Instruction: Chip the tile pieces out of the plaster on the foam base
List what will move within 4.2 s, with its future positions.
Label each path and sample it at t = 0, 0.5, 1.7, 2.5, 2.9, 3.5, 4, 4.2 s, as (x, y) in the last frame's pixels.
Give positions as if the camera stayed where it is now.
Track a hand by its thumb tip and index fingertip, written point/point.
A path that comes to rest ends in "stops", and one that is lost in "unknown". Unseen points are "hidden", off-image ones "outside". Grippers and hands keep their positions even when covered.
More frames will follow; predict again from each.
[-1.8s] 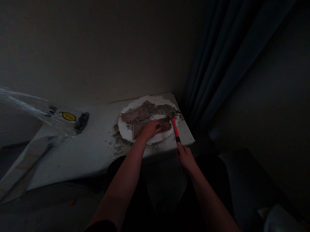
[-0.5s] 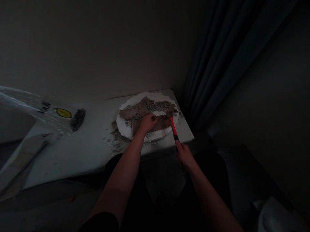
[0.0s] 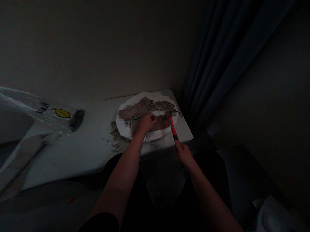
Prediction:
hammer with red and black handle: (174, 131) (174, 130) (167, 130) (167, 130) (168, 128) (166, 129) (166, 130) (167, 126)
right hand: (176, 140)/(174, 150) (175, 139)/(175, 149) (170, 140)/(170, 148) (169, 140)/(169, 146) stops

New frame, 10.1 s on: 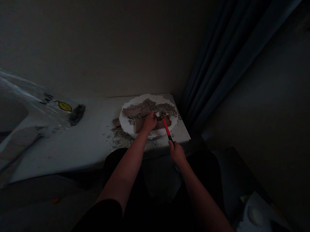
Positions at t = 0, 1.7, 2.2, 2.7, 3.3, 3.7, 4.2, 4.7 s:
hammer with red and black handle: (168, 131) (170, 135) (167, 133) (168, 134) (177, 129) (174, 129) stops
right hand: (170, 141)/(169, 147) (171, 141)/(170, 150) (168, 141)/(168, 150) (169, 141)/(169, 151) (178, 136)/(175, 145) (176, 137)/(174, 146) stops

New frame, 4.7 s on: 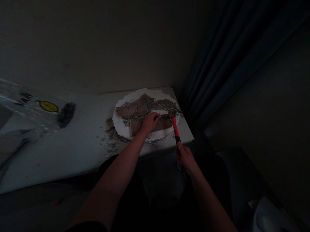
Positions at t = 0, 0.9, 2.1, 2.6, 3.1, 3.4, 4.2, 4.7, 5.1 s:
hammer with red and black handle: (176, 132) (172, 129) (172, 130) (169, 132) (170, 130) (172, 130) (170, 131) stops
right hand: (178, 142)/(176, 151) (174, 142)/(173, 150) (173, 143)/(171, 149) stops

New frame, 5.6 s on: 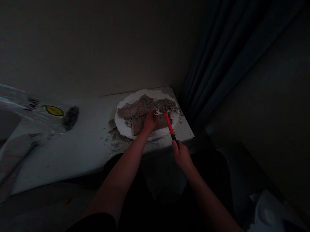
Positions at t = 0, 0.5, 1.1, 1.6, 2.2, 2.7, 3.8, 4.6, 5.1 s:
hammer with red and black handle: (171, 129) (169, 131) (170, 131) (170, 136) (180, 135) (178, 132) (180, 131) (178, 127) (173, 127)
left hand: (157, 119)/(158, 112) (154, 118)/(157, 111) (149, 116)/(152, 110) (120, 137)/(117, 139) (121, 144)/(119, 141) (158, 120)/(160, 120) (161, 116)/(161, 118) stops
right hand: (173, 142)/(172, 148) (172, 143)/(172, 150) (172, 143)/(171, 148) (172, 144)/(171, 153) (181, 143)/(179, 153) (181, 142)/(178, 151) (182, 139)/(179, 149) (181, 139)/(179, 147) (176, 138)/(175, 145)

